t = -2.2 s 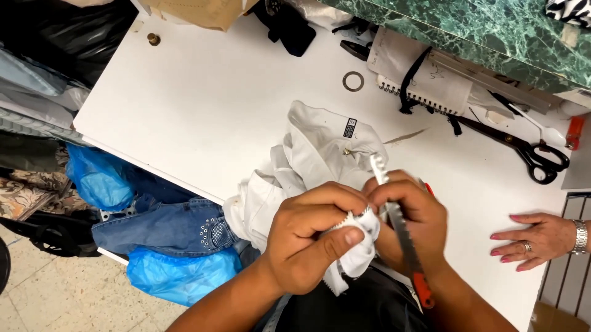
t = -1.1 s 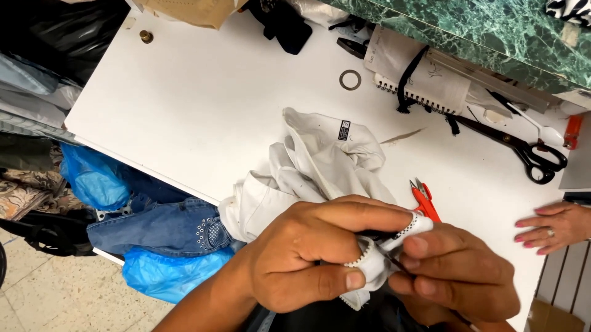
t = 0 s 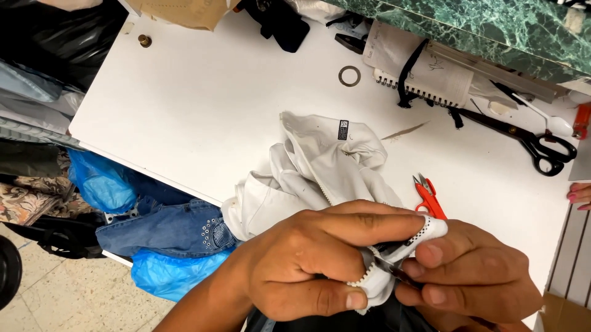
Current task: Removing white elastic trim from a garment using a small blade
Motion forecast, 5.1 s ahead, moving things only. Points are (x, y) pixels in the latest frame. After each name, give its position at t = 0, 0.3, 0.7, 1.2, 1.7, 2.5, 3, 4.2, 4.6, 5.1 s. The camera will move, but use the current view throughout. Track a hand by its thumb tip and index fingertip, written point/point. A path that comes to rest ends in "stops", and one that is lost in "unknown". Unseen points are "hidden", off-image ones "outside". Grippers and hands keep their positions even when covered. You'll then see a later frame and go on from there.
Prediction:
white zippered garment: (316, 184) (320, 185) (321, 183) (326, 183) (326, 186) (322, 191) (323, 182) (308, 181) (303, 183) (316, 188)
slim metal utility knife with red end: (432, 293) (442, 300) (434, 296) (441, 303) (441, 305) (432, 310) (454, 250) (408, 235) (413, 296) (431, 287)
left hand: (364, 298)/(348, 295) (359, 309)/(347, 307) (364, 304)/(353, 305) (353, 308)/(346, 310) (351, 313)/(339, 313) (347, 326)/(343, 327) (331, 277)/(318, 277) (349, 252)/(342, 260) (361, 228)/(371, 240) (374, 268)/(371, 279)
right hand: (483, 315)/(426, 294) (423, 302)/(445, 306) (419, 297)/(434, 299) (428, 307)/(451, 312) (421, 297)/(448, 309) (423, 309)/(433, 315) (387, 252)/(420, 212) (361, 215)/(378, 213) (405, 327)/(396, 315) (409, 283)/(436, 291)

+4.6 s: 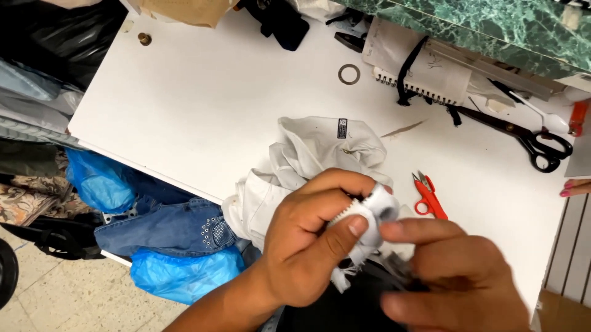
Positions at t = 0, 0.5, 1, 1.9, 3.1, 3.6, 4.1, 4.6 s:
white zippered garment: (303, 173) (316, 180) (317, 181) (317, 186) (315, 187) (314, 187) (316, 187) (320, 173)
slim metal utility knife with red end: (411, 284) (428, 276) (439, 276) (434, 282) (446, 285) (445, 286) (441, 289) (472, 222)
left hand: (360, 216)/(370, 229) (373, 253)/(370, 266) (373, 267)/(354, 276) (363, 284)/(356, 289) (352, 302)/(343, 300) (348, 303)/(336, 299) (344, 309)/(332, 306) (336, 261)/(314, 257)
right hand: (403, 314)/(395, 302) (407, 273)/(433, 279) (431, 277)/(453, 285) (410, 282)/(431, 277) (444, 290)/(459, 290) (428, 285)/(445, 285) (419, 283)/(440, 287) (425, 246)/(443, 191)

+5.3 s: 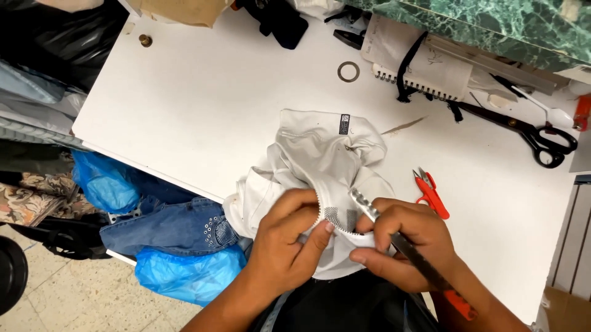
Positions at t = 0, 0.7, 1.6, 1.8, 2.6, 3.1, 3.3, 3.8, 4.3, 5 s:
white zippered garment: (319, 180) (305, 168) (310, 183) (315, 185) (314, 186) stops
slim metal utility knife with red end: (412, 254) (397, 198) (429, 278) (435, 283) (438, 292) (444, 295) (441, 297) (460, 293) (458, 291) (446, 295)
left hand: (328, 221)/(332, 218) (347, 219)/(359, 228) (381, 250)/(357, 265) (379, 258)/(359, 268) (369, 271)/(329, 267) (368, 277)/(329, 268) (365, 277)/(331, 271) (362, 281)/(324, 268) (359, 286)/(330, 274) (359, 295)/(343, 290)
right hand: (352, 255)/(383, 253) (343, 191)/(363, 186) (409, 273)/(435, 276) (416, 276)/(436, 281) (415, 287)/(441, 296) (419, 282)/(447, 297) (411, 279)/(443, 303) (447, 288)/(468, 295) (430, 280)/(454, 291) (429, 290)/(442, 292)

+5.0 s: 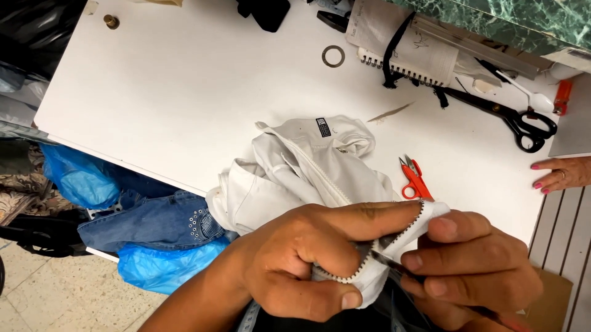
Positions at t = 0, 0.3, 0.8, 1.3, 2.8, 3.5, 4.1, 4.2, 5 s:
white zippered garment: (303, 184) (301, 185) (298, 187) (298, 184) (291, 186) (285, 183) (279, 184) (280, 180) (286, 179)
slim metal utility knife with red end: (439, 290) (445, 293) (439, 291) (437, 285) (408, 214) (423, 278) (413, 285) (414, 283) (414, 271)
left hand: (350, 297)/(332, 291) (342, 305)/(331, 296) (334, 309)/(323, 301) (338, 298)/(311, 290) (354, 275)/(353, 275) (348, 240)/(346, 258) (339, 255)/(355, 266) (334, 257)/(343, 264) (340, 276)/(330, 282)
right hand: (421, 287)/(434, 287) (432, 283)/(451, 294) (416, 290)/(439, 298) (399, 274)/(426, 279) (364, 188)/(385, 196) (423, 281)/(413, 281) (386, 275)/(410, 277) (384, 280)/(421, 272) (396, 271)/(432, 267)

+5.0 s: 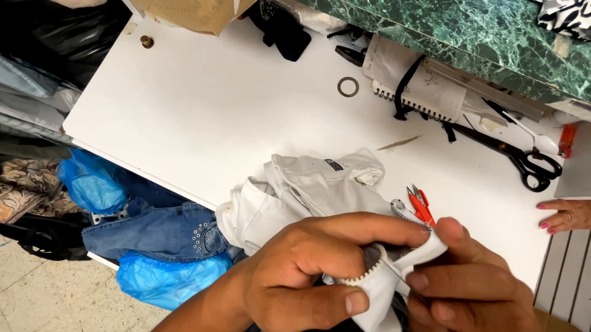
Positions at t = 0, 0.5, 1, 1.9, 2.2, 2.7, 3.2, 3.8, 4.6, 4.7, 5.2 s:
white zippered garment: (307, 201) (306, 201) (299, 199) (296, 200) (295, 200) (299, 200) (305, 189) (306, 204) (300, 193) (297, 192) (296, 201)
slim metal utility knife with red end: (425, 302) (429, 302) (427, 303) (413, 295) (414, 294) (413, 294) (450, 248) (385, 256) (397, 235) (456, 254) (427, 299)
left hand: (363, 298)/(349, 304) (361, 302)/(345, 305) (328, 300)/(318, 300) (326, 292)/(323, 294) (315, 293)/(315, 300) (317, 296)/(325, 304) (345, 266)/(350, 274) (327, 252)/(323, 258) (333, 249)/(344, 252) (332, 240)/(341, 246) (356, 268)/(350, 272)
right hand: (406, 300)/(444, 299) (413, 303)/(452, 303) (416, 305)/(450, 312) (404, 291)/(426, 291) (406, 296)/(420, 297) (404, 288)/(420, 294) (404, 246)/(420, 228) (335, 248)/(359, 255) (370, 214)/(352, 200) (430, 245)/(420, 194) (392, 283)/(421, 285)

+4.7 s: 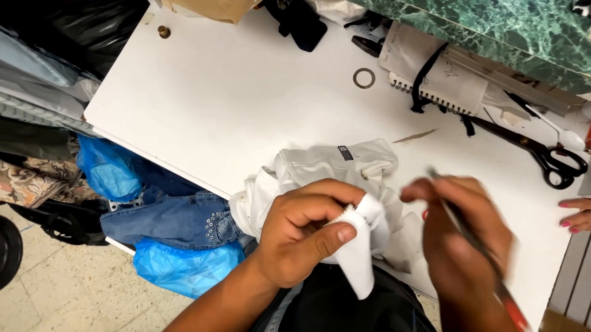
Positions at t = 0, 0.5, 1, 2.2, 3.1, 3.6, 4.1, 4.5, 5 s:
white zippered garment: (316, 179) (314, 188) (315, 191) (319, 188) (325, 192) stops
slim metal utility knife with red end: (476, 244) (443, 289) (452, 293) (452, 290) (466, 299) (460, 302) (462, 305) stops
left hand: (350, 226)/(358, 234) (375, 254)/(368, 259) (371, 275)/(347, 272) (366, 277)/(345, 266) (363, 296)/(344, 287) (361, 302)/(349, 300) (356, 310)/(335, 304) (352, 311)/(332, 300) (350, 316)/(343, 312)
right hand: (449, 236)/(440, 185) (408, 273)/(438, 275) (420, 280)/(450, 289) (413, 274)/(431, 282) (433, 283)/(453, 294) (414, 293)/(447, 293) (427, 295)/(456, 300) (453, 300)/(446, 301) (428, 299)/(454, 310)

